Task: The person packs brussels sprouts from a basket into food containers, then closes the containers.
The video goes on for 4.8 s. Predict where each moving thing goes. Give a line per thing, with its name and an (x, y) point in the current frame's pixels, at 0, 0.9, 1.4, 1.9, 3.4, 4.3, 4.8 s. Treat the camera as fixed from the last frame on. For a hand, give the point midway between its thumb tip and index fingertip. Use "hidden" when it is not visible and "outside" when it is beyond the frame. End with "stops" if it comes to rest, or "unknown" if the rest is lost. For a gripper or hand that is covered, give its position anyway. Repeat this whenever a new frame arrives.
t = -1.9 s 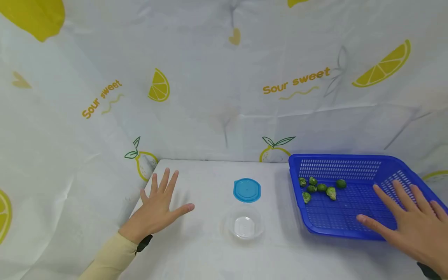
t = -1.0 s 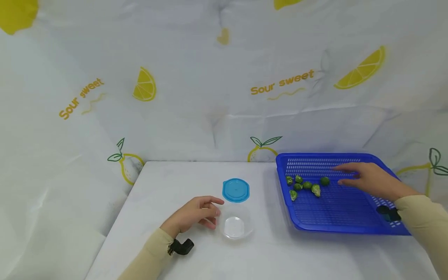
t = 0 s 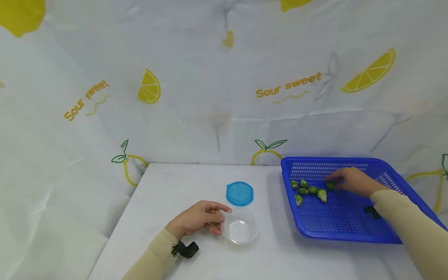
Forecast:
round dark green brussels sprout: (330, 186) (332, 185) (300, 180) (252, 194) (233, 220) (242, 237) (242, 237)
right hand: (337, 187) (339, 187) (305, 183) (258, 196) (237, 223) (268, 202) (315, 186)

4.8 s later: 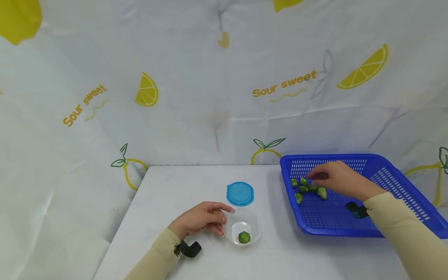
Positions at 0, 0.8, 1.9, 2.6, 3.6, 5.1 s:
round green brussels sprout: (313, 187) (312, 187) (315, 183) (293, 183) (237, 217) (232, 231)
right hand: (315, 183) (319, 188) (321, 186) (298, 186) (241, 219) (238, 232)

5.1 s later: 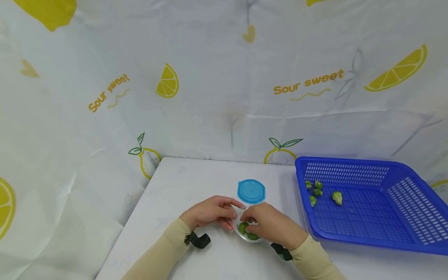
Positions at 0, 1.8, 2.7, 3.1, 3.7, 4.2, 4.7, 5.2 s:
large pale green brussels sprout: (337, 198) (337, 197) (337, 197) (336, 195) (323, 183) (284, 188) (259, 204) (251, 213)
right hand: (249, 229) (345, 194) (342, 196) (342, 195) (327, 183) (289, 189) (263, 204) (255, 214)

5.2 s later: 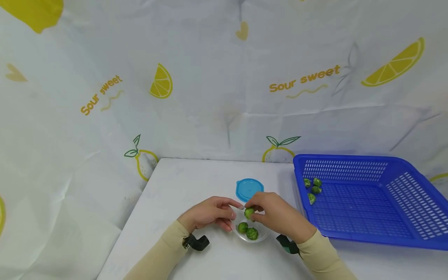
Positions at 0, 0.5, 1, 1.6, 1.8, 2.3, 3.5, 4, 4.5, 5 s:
large pale green brussels sprout: (249, 213) (248, 216) (250, 218) (254, 222) stops
small pale-stemmed brussels sprout: (317, 182) (317, 182) (317, 182) (317, 182) (317, 182) hidden (317, 182) (321, 183) (313, 183) (270, 201)
right hand: (254, 215) (252, 218) (251, 217) (252, 213) (260, 208) (313, 181) (323, 184) (326, 184) (318, 185) (275, 204)

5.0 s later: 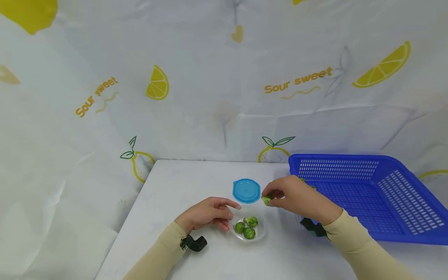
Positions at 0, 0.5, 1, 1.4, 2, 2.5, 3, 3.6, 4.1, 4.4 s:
small pale-stemmed brussels sprout: (267, 200) (256, 217) (256, 226) stops
right hand: (271, 203) (261, 222) (259, 225) (263, 219) (304, 188) (313, 180) (306, 182) (305, 182) (308, 181) (311, 180)

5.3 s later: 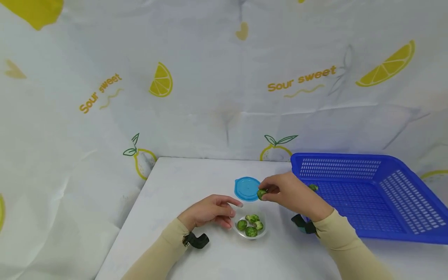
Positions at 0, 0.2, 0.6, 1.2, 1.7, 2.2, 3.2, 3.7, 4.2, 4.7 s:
small leafy green brussels sprout: (262, 194) (251, 200) (246, 209) (244, 211) (244, 215) stops
right hand: (266, 196) (256, 202) (249, 211) (249, 213) (249, 213) (271, 204) (312, 194) (312, 196) stops

